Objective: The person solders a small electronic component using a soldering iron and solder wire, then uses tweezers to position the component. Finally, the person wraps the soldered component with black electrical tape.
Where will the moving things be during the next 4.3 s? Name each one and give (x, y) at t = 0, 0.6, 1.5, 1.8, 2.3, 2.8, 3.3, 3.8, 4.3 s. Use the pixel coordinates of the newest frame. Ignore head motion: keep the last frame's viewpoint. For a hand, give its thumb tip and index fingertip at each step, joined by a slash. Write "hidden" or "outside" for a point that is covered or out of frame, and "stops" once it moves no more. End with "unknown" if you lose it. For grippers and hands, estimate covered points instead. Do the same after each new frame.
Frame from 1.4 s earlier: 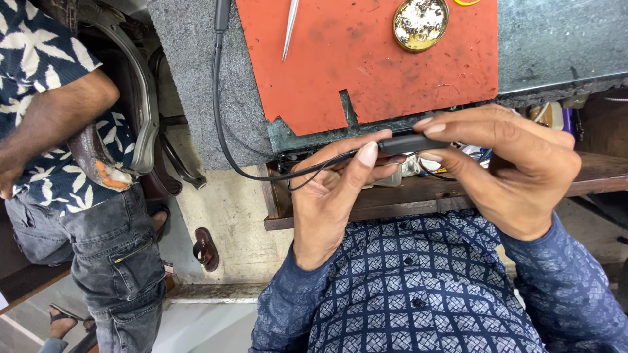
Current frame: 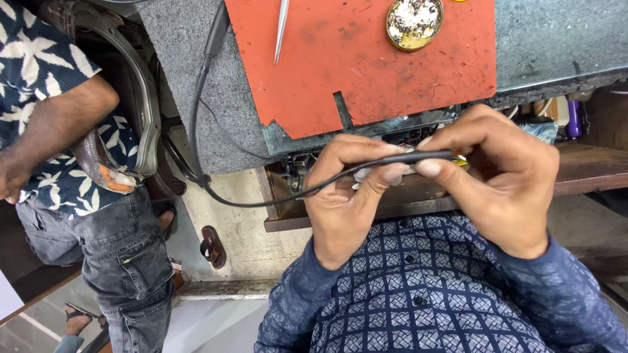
black neckband earphones: (392, 159) (385, 161) (390, 154) (389, 165) (389, 166) (370, 159) (375, 153) (365, 140) (367, 140)
left hand: (398, 171)/(387, 155) (397, 165)/(386, 156) (374, 167)/(368, 153) (378, 173)/(373, 164) (380, 173)/(372, 170) (355, 164)/(345, 155) (375, 154)/(370, 149) (254, 177)/(286, 196) (205, 138)/(194, 128)
right hand: (428, 164)/(439, 150) (423, 174)/(438, 149) (418, 166)/(436, 136) (407, 165)/(418, 148) (422, 159)/(410, 148) (425, 155)/(426, 137) (418, 153)/(420, 140) (412, 140)/(423, 124) (414, 138)/(425, 121)

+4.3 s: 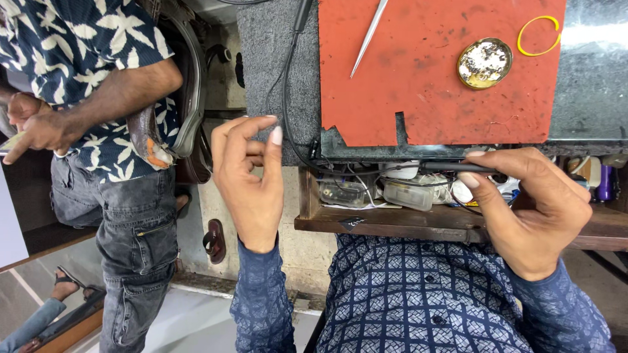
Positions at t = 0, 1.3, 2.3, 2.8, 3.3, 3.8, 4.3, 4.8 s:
black neckband earphones: (422, 166) (425, 99) (445, 100) (439, 105) (436, 111) (440, 109) (444, 137) (434, 146)
round metal flux tin: (484, 63) (488, 59) outside stops
left hand: (278, 134)/(271, 124) (370, 109)/(397, 85) (430, 111)/(436, 93) (432, 113)/(428, 96) (436, 117)/(424, 104) (439, 117)/(429, 102) (434, 141)/(445, 119) (438, 163)/(453, 146)
right hand: (468, 172)/(482, 159) (482, 89)/(539, 7) (526, 113)/(515, 93) (482, 117)/(496, 96) (480, 122)/(500, 105) (482, 121)/(504, 107) (482, 161)/(507, 147) (469, 175)/(491, 165)

